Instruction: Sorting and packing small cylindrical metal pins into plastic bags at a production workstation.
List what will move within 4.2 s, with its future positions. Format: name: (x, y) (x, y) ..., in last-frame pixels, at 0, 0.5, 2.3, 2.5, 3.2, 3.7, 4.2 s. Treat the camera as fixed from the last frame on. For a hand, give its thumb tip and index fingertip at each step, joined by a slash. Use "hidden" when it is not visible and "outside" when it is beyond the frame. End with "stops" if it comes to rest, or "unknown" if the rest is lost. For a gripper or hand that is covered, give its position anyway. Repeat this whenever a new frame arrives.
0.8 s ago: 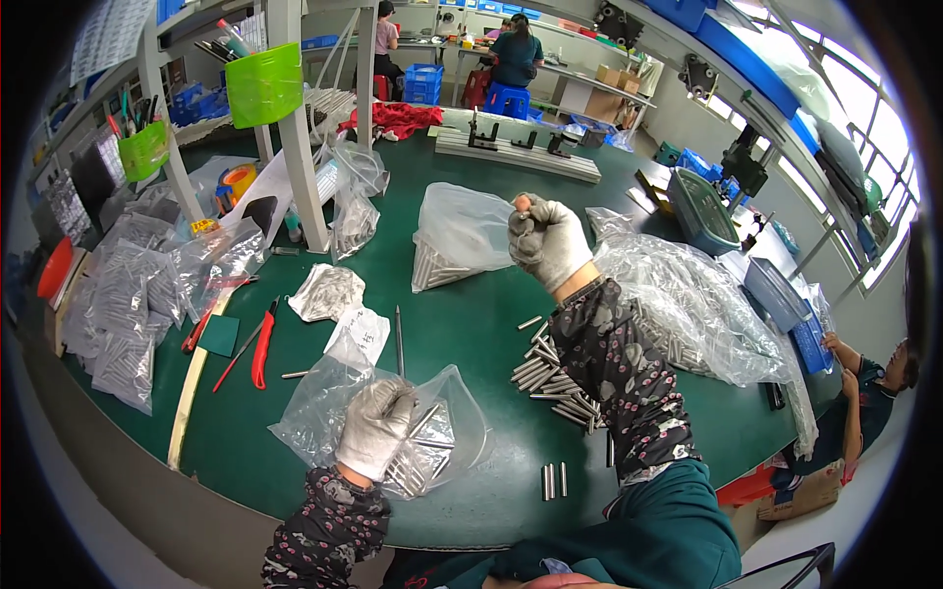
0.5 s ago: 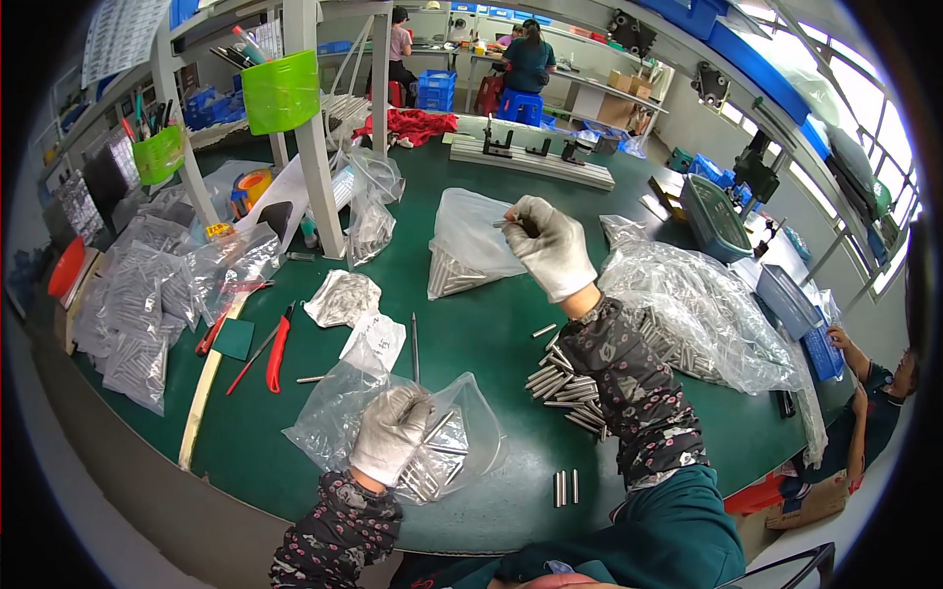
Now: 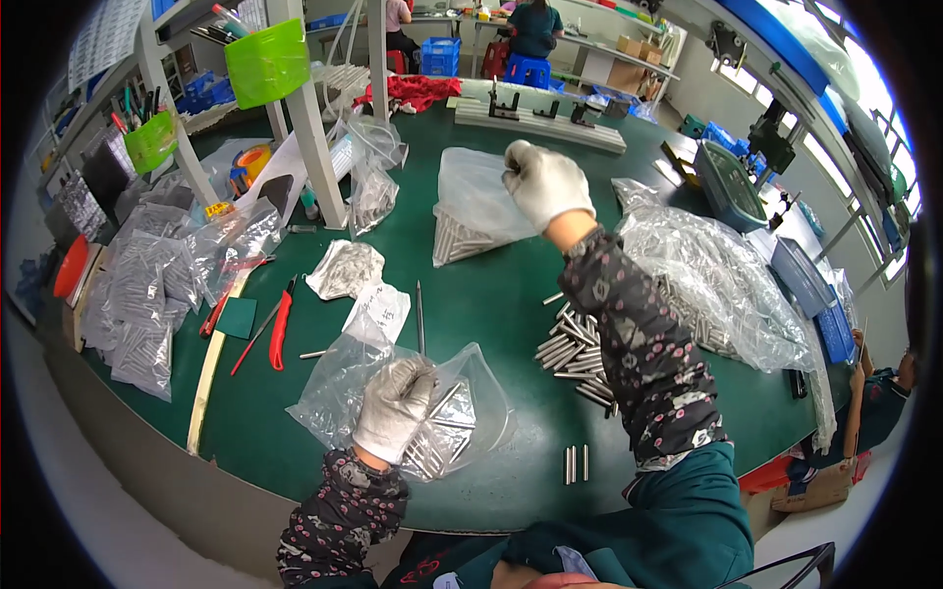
left hand: (424, 379)/(426, 374) (416, 373)/(420, 371) (564, 442)/(585, 434) (584, 419)/(593, 406) (613, 378)/(604, 370) (616, 411)/(628, 409) (606, 420)/(610, 416)
right hand: (511, 170)/(514, 165) (558, 263)/(558, 250) (683, 410)/(685, 407) (683, 412)/(684, 409) (673, 411)/(672, 409) (658, 413)/(655, 408) (632, 406)/(632, 402)

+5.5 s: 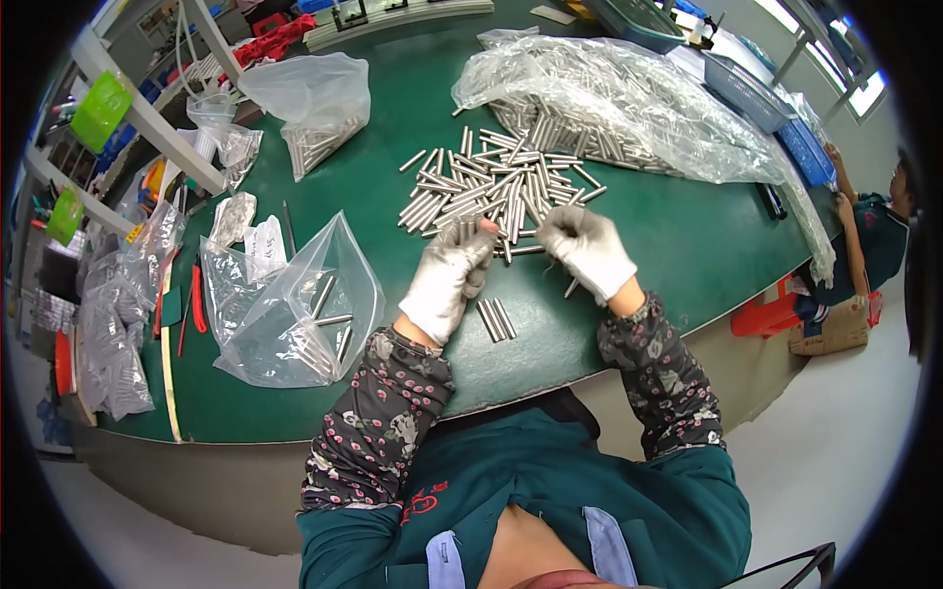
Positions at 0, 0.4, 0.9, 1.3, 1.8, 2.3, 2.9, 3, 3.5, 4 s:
handful of steel pins: (477, 247) (472, 246) (466, 254) (459, 254) (481, 259) (484, 235) (440, 232) (441, 231) (462, 229) (440, 231)
left hand: (490, 237)/(492, 229) (459, 219)/(473, 220) (455, 223)/(468, 217) (459, 222)/(469, 217) (474, 222)/(497, 231) (511, 241)/(504, 210) (456, 219)/(453, 229) (455, 218)/(452, 226) (484, 230)/(485, 215) (447, 211)/(458, 216)
right hand: (542, 234)/(542, 234) (550, 198)/(547, 193) (543, 192)/(561, 187) (540, 193)/(547, 186) (513, 256)/(511, 235) (503, 239)/(495, 215) (557, 174)/(554, 167) (551, 187)/(555, 182) (521, 220)/(521, 214) (561, 159)/(552, 152)

